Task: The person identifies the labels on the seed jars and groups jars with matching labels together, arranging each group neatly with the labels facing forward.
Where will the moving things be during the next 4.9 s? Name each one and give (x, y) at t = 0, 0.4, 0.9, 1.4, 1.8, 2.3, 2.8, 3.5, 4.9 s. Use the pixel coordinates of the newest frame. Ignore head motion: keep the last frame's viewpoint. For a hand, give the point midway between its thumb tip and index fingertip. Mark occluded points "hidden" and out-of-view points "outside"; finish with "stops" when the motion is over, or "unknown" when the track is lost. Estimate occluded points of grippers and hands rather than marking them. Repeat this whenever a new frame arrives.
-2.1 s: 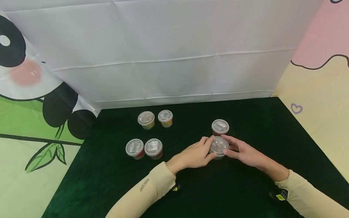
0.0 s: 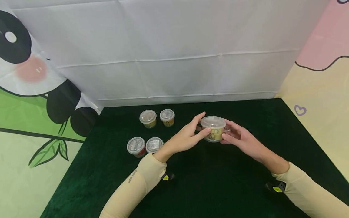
clear seed jar with yellow label: (213, 129) (201, 122) (192, 121) (195, 124) (196, 122) (196, 122) (195, 123) (193, 115) (189, 111)
left hand: (202, 121) (188, 112) (180, 111) (185, 115) (182, 113) (182, 114) (182, 114) (181, 111) (177, 110)
right hand: (216, 127) (207, 119) (198, 119) (196, 121) (199, 118) (199, 118) (198, 118) (196, 111) (191, 106)

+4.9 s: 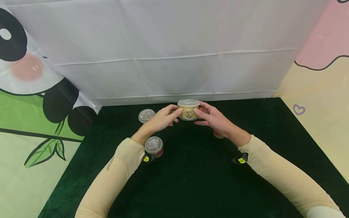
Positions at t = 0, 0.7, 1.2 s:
left hand: (177, 109) (176, 113) (175, 119)
right hand: (190, 105) (186, 105) (184, 109)

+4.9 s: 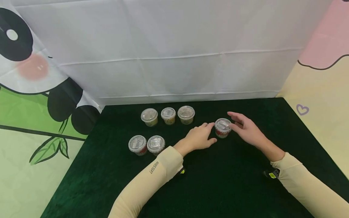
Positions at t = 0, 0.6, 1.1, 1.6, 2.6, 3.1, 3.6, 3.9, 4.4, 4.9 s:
clear seed jar with red label: (223, 128) (223, 128) (223, 128) (225, 127) (205, 111) (199, 115) (193, 120) (195, 120) (195, 122) (194, 123)
left hand: (209, 130) (213, 133) (213, 133) (215, 131) (195, 110) (188, 113) (181, 117) stops
right hand: (223, 118) (224, 127) (224, 128) (225, 125) (208, 109) (203, 109) (198, 114) stops

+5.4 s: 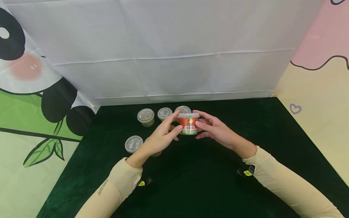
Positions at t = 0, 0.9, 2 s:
clear seed jar with red label: (188, 124) (175, 136) (173, 142)
left hand: (177, 118) (166, 133) (166, 140)
right hand: (190, 117) (175, 131) (171, 138)

